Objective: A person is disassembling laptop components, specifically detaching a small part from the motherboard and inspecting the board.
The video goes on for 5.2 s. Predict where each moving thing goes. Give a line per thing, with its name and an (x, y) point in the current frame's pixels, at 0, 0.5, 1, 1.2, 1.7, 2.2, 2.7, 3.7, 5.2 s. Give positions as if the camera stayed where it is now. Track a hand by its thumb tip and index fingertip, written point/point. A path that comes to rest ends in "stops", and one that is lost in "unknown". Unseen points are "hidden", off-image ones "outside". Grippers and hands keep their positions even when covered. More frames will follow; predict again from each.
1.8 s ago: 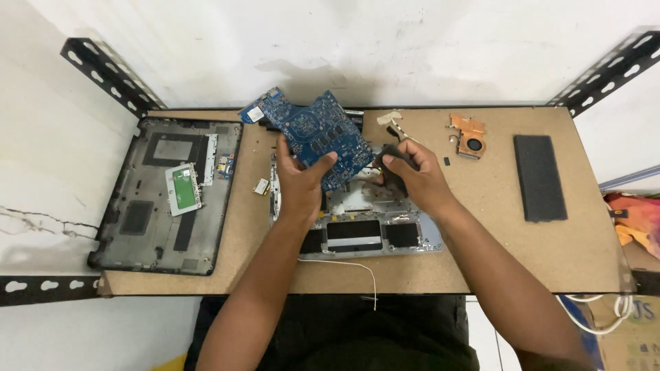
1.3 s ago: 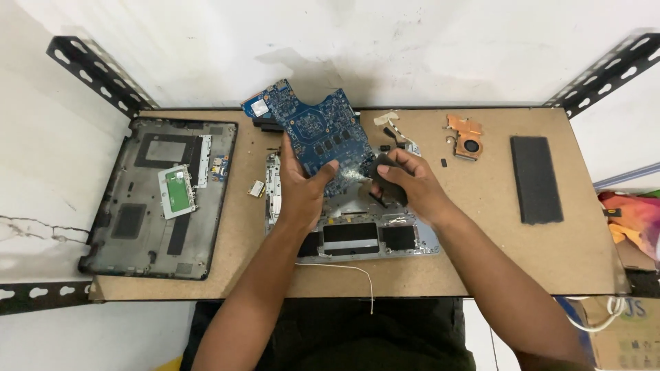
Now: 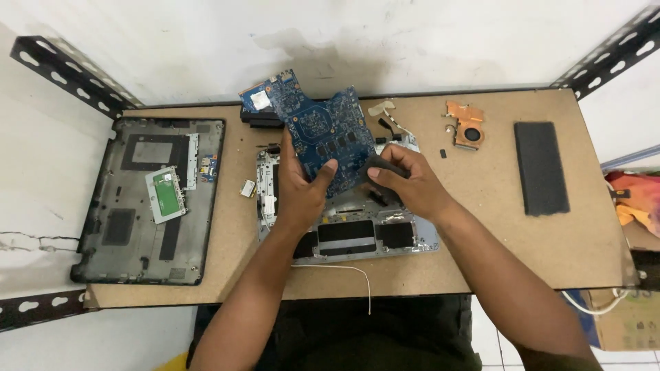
blue laptop motherboard: (323, 132) (326, 130) (332, 129) (332, 128) (331, 129) (341, 132) (338, 133) (371, 163) (374, 159)
crumpled black foam sponge: (384, 173) (380, 175) (387, 176) (385, 175) (387, 173) (393, 164) (404, 166) (404, 146) (436, 137)
left hand: (331, 161)/(291, 117) (332, 160)/(301, 119) (353, 172)/(332, 130) (354, 175)/(334, 134) (351, 174)/(334, 136) (362, 185)/(352, 149) (354, 177)/(343, 151) (370, 207)/(375, 164) (367, 199)/(371, 164)
right hand: (369, 170)/(379, 179) (365, 177)/(376, 184) (369, 177)/(382, 178) (369, 175)/(382, 178) (371, 173)/(385, 175) (375, 155)/(396, 160) (398, 157)/(400, 157) (400, 141)/(395, 136) (429, 132)/(433, 120)

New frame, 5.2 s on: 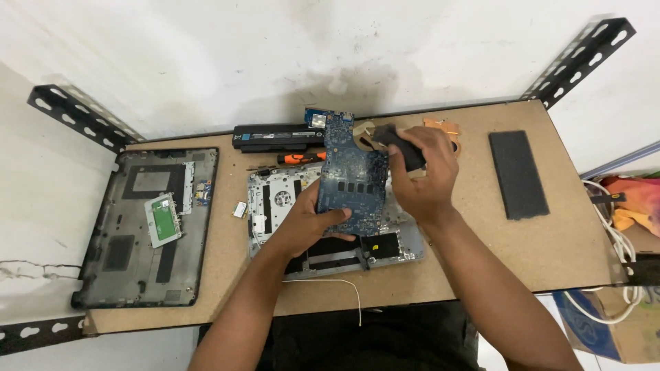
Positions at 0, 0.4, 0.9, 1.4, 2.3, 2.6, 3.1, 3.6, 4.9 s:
blue laptop motherboard: (352, 173) (346, 167) (346, 172) (346, 171) (349, 176) (349, 174) (347, 172) (342, 171) (327, 160)
crumpled black foam sponge: (401, 147) (339, 191) (385, 166) (381, 161) (375, 153) (385, 143) (380, 143) (366, 159) (397, 155)
left hand: (348, 211)/(351, 179) (347, 208)/(350, 178) (349, 210)/(354, 179) (351, 212)/(354, 181) (350, 217)/(359, 189) (348, 217)/(356, 191) (347, 218)/(355, 190) (340, 212)/(346, 186) (334, 197)/(330, 167)
right hand: (395, 143)/(396, 133) (338, 185)/(333, 181) (375, 158)/(374, 154) (376, 155)/(382, 145) (374, 152)/(370, 147) (394, 139)/(379, 141) (389, 146)/(374, 147) (373, 160)/(359, 162) (394, 160)/(385, 138)

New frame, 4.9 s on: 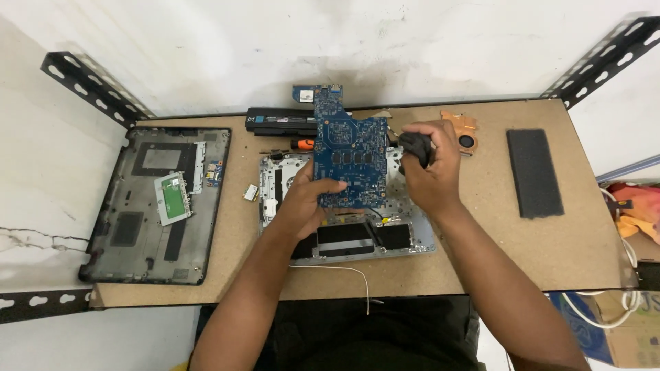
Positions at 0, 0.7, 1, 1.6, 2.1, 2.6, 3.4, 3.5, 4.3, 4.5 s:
blue laptop motherboard: (345, 147) (324, 132) (320, 129) (317, 129) (322, 129) (324, 129) (323, 130) (321, 129) (326, 130) (326, 131)
crumpled black foam sponge: (417, 146) (403, 155) (385, 171) (390, 166) (390, 165) (391, 162) (396, 161) (400, 157) (392, 164) (394, 165)
left hand: (351, 185)/(348, 155) (339, 169)/(332, 146) (334, 165)/(323, 145) (333, 165)/(323, 146) (339, 170)/(328, 149) stops
right hand: (413, 151)/(406, 128) (391, 163)/(397, 141) (376, 179)/(381, 169) (384, 167)/(391, 165) (378, 168)/(391, 166) (381, 166)/(393, 162) (388, 166)/(399, 162) (390, 163)/(403, 159) (382, 173)/(392, 167) (384, 169)/(397, 163)

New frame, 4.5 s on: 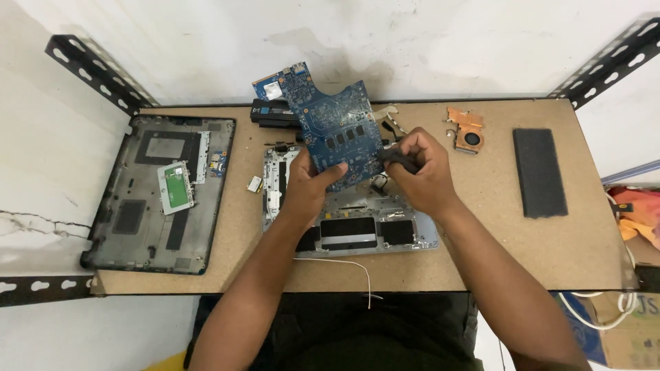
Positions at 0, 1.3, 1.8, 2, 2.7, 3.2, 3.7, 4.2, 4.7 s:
blue laptop motherboard: (333, 125) (325, 120) (328, 121) (328, 121) (335, 126) (321, 139) (323, 149) (332, 141) (320, 134)
crumpled black foam sponge: (400, 161) (392, 163) (394, 162) (399, 159) (398, 154) (401, 161) (384, 168) (392, 166) (407, 158)
left hand: (346, 162)/(338, 144) (344, 160)/(333, 135) (345, 162)/(335, 140) (346, 161)/(335, 142) (345, 168)/(336, 135) (333, 159)/(321, 124) (331, 163)/(310, 117) (328, 143)/(339, 146) (305, 136)/(297, 105)
right hand: (390, 164)/(403, 158) (385, 160)/(400, 160) (387, 158)/(402, 159) (392, 155)/(407, 157) (392, 142)/(390, 135) (378, 165)/(396, 139) (391, 157)/(385, 166) (404, 153)/(390, 160) (401, 156)/(400, 149)

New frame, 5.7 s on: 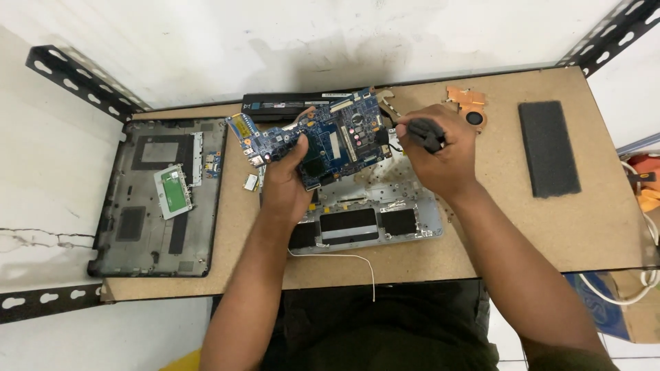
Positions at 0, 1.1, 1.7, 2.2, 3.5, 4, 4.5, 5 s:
blue laptop motherboard: (320, 139) (329, 149) (334, 157) stops
crumpled black foam sponge: (426, 134) (425, 134) (417, 141) (415, 142) (404, 141) (412, 130) (426, 130) (418, 131)
left hand: (305, 140)/(307, 115) (313, 141)/(326, 114) (337, 145)/(339, 129) (334, 146)/(342, 145) (337, 144)/(340, 153) (339, 152)/(335, 142) (333, 158)/(324, 136) (335, 149)/(331, 138)
right hand: (399, 123)/(399, 121) (398, 128)/(395, 124) (398, 126)/(393, 124) (398, 126)/(393, 127) (392, 136)/(397, 127) (404, 129)/(412, 121) (399, 132)/(401, 119) (395, 136)/(402, 110)

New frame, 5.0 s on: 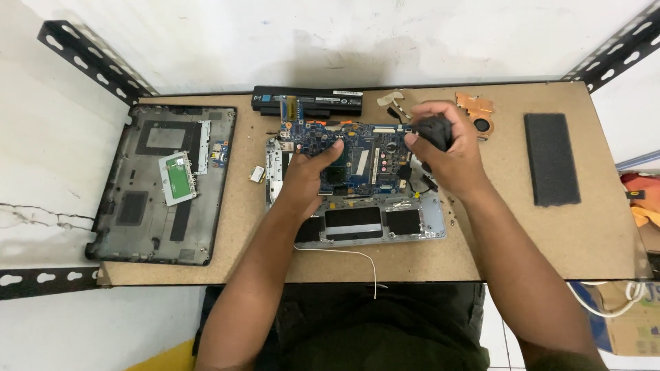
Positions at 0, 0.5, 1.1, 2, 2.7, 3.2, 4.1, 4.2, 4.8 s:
crumpled black foam sponge: (432, 133) (426, 138) (428, 131) (418, 136) (429, 138) (423, 137) (423, 142) (420, 143) (409, 145)
left hand: (348, 146)/(343, 135) (336, 156)/(332, 148) (346, 155)/(328, 136) (353, 150)/(342, 149) (354, 148)/(326, 170) (348, 175)/(341, 162) (341, 170)/(339, 168) (349, 162)/(330, 187) (350, 164)/(331, 191)
right hand: (408, 137)/(418, 112) (396, 145)/(404, 120) (406, 134)/(421, 115) (407, 137)/(418, 128) (414, 136)/(424, 131) (416, 133)/(425, 129) (422, 132)/(426, 132) (412, 136)/(418, 136) (402, 139)/(417, 138)

